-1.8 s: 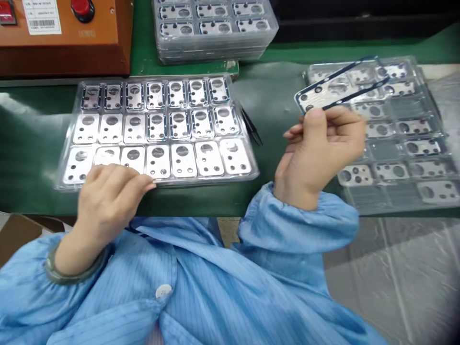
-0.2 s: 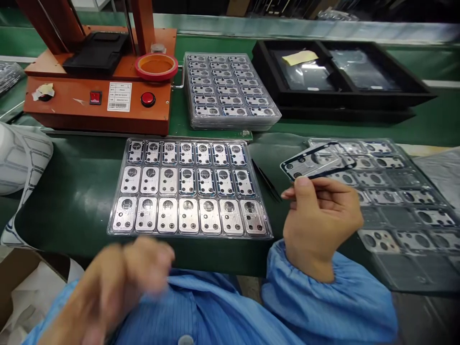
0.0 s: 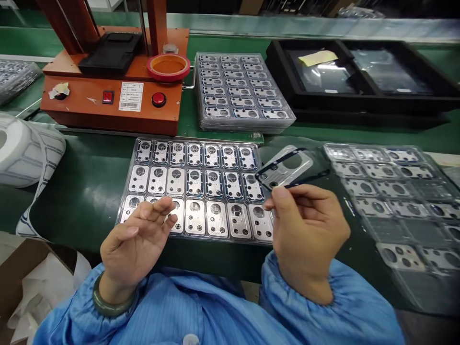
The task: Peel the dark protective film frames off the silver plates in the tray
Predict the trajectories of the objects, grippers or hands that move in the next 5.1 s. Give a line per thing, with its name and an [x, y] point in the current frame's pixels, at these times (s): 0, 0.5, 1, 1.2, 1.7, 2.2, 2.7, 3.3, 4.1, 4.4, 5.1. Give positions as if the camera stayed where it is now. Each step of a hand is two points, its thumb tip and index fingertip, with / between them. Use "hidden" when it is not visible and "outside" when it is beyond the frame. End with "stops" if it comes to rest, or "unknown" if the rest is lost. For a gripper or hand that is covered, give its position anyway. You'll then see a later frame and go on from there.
silver plate with dark film frame: [286, 170] [201, 188] [188, 198] [188, 200] [182, 206] [175, 213] [172, 217] [172, 218] [176, 222] [185, 237] [180, 236]
left hand: [134, 224]/[143, 220] [161, 207]/[168, 203] [179, 210]/[179, 214] [179, 210]/[177, 217] [173, 210]/[175, 214] [167, 207]/[173, 210] [163, 206]/[171, 210] [158, 205]/[168, 209] [163, 207]/[172, 212] [177, 216]/[181, 227] [170, 217]/[178, 224]
right hand: [273, 187]/[285, 190] [203, 204]/[211, 205] [193, 217]/[199, 216] [192, 218]/[198, 218] [188, 222]/[192, 222] [187, 225]/[187, 227] [184, 228]/[186, 230] [187, 229]/[185, 232] [185, 229]/[193, 242] [192, 221]/[194, 236] [192, 224]/[192, 233]

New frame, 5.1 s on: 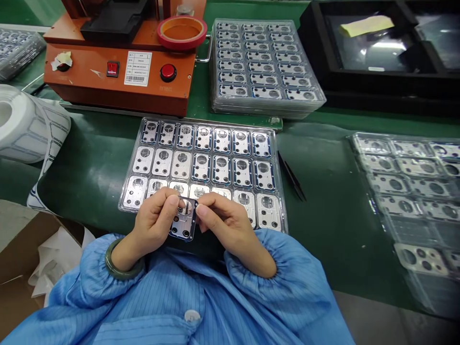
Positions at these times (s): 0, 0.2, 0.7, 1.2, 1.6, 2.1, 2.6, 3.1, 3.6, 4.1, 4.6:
silver plate with dark film frame: [183, 218] [183, 220] [176, 219] [156, 213] [160, 222] [175, 232] [191, 226] [192, 223] [195, 226] [190, 226] [187, 217]
left hand: [174, 199]/[182, 207] [174, 202]/[182, 211] [174, 194]/[185, 207] [177, 191]/[179, 209] [181, 198]/[186, 216] [175, 202]/[188, 216] [187, 210]/[190, 215] [186, 203]/[190, 215] [193, 201]/[192, 216] [187, 200]/[187, 215] [178, 194]/[188, 206]
right hand: [196, 207]/[196, 216] [194, 210]/[196, 219] [200, 213]/[195, 224] [195, 216]/[198, 230] [193, 216]/[200, 230] [210, 211]/[194, 220] [201, 211]/[207, 231] [204, 206]/[206, 226] [202, 205]/[204, 222] [200, 211]/[203, 227] [193, 214]/[202, 228]

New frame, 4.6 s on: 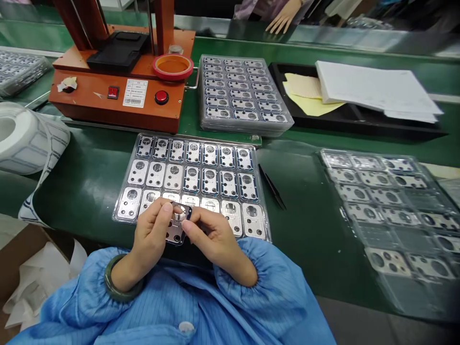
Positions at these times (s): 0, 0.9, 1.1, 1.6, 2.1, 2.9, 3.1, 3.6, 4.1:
silver plate with dark film frame: [178, 224] [170, 233] [170, 227] [166, 225] [176, 208] [167, 174] [174, 177] stops
white backing strip of film roll: [45, 173] [45, 173] [45, 173] [45, 173] [45, 173] [45, 173] [45, 173] [45, 173] [45, 203]
left hand: [169, 203]/[179, 215] [175, 209]/[167, 217] [169, 204]/[168, 213] [151, 207]/[155, 213] [168, 213]/[164, 206] [168, 181]/[163, 171] [173, 182]/[172, 178] [99, 191]/[100, 183] [27, 242]/[42, 235]
right hand: [183, 221]/[192, 235] [176, 236]/[184, 241] [175, 233]/[182, 240] [172, 244]/[181, 244] [184, 220]/[187, 229] [184, 216]/[182, 216] [186, 213]/[184, 221] [184, 213]/[182, 220] [180, 213]/[182, 217]

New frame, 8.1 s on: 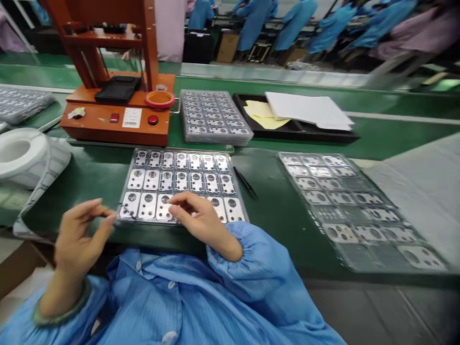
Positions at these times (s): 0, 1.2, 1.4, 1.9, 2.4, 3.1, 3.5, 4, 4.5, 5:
silver plate with holes: [152, 179] [152, 179] [152, 179] [152, 179] [152, 179] [152, 179] [152, 179] [152, 179] [152, 179] [155, 168]
dark film frame: [124, 217] [155, 171] [151, 172] [153, 176] [154, 176] [154, 177] [153, 178] [154, 178] [154, 177] [155, 167]
left hand: [120, 215]/[104, 197] [139, 177]/[142, 183] [144, 176]/[141, 182] [145, 182]/[145, 185] [146, 183]/[146, 185] [147, 183]/[147, 185] [146, 184]/[147, 185] [145, 185]/[146, 185] [145, 184]/[145, 185] [147, 180]/[146, 179]
right hand: [170, 207]/[169, 206] [159, 181]/[163, 187] [156, 179]/[160, 185] [158, 183]/[158, 188] [159, 185]/[158, 189] [159, 185]/[158, 190] [159, 186]/[158, 191] [161, 185]/[159, 191] [160, 186]/[160, 191] [162, 180]/[161, 181]

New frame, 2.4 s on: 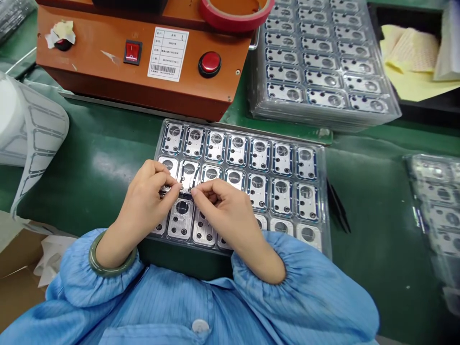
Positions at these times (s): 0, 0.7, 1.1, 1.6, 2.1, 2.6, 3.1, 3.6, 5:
silver plate with holes: [188, 176] [188, 176] [188, 176] [188, 176] [188, 176] [197, 172] [201, 185] [202, 188] [207, 195]
dark film frame: [189, 175] [188, 176] [187, 177] [188, 177] [188, 176] [198, 172] [203, 186] [204, 189] [209, 198]
left hand: [176, 185]/[176, 187] [176, 184]/[176, 186] [175, 185]/[176, 187] [173, 186]/[176, 186] [174, 184]/[174, 186] [182, 192]/[180, 192] [198, 208]/[182, 196] [195, 205]/[190, 198] [197, 205]/[206, 189]
right hand: [196, 191]/[193, 198] [195, 191]/[193, 198] [195, 192]/[193, 199] [198, 191]/[195, 199] [197, 192]/[196, 199] [209, 200]/[208, 201] [225, 212]/[224, 213] [227, 217]/[223, 221] [231, 220]/[225, 221]

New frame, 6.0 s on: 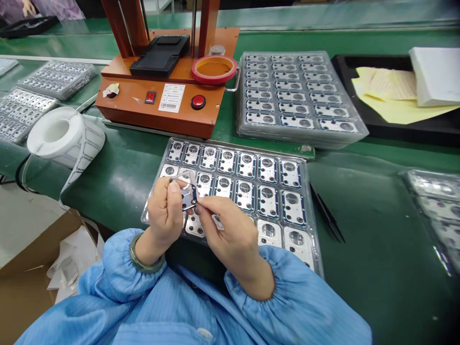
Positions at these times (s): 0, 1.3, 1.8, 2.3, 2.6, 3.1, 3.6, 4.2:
silver plate with holes: [185, 191] [187, 194] [191, 197] [191, 199] [188, 204] [187, 204] [189, 199] [188, 196]
dark film frame: [185, 191] [187, 194] [190, 197] [191, 199] [188, 204] [187, 204] [189, 199] [188, 196]
left hand: [172, 185]/[184, 186] [172, 182]/[183, 190] [178, 183]/[189, 193] [180, 184]/[192, 191] [184, 185]/[187, 196] [169, 182]/[182, 195] [171, 181]/[182, 195] [170, 181]/[182, 189]
right hand: [203, 209]/[197, 205] [206, 206]/[202, 207] [202, 205]/[201, 217] [199, 206]/[203, 215] [194, 210]/[198, 220] [194, 210]/[200, 218] [195, 206]/[200, 216] [195, 216]/[198, 217]

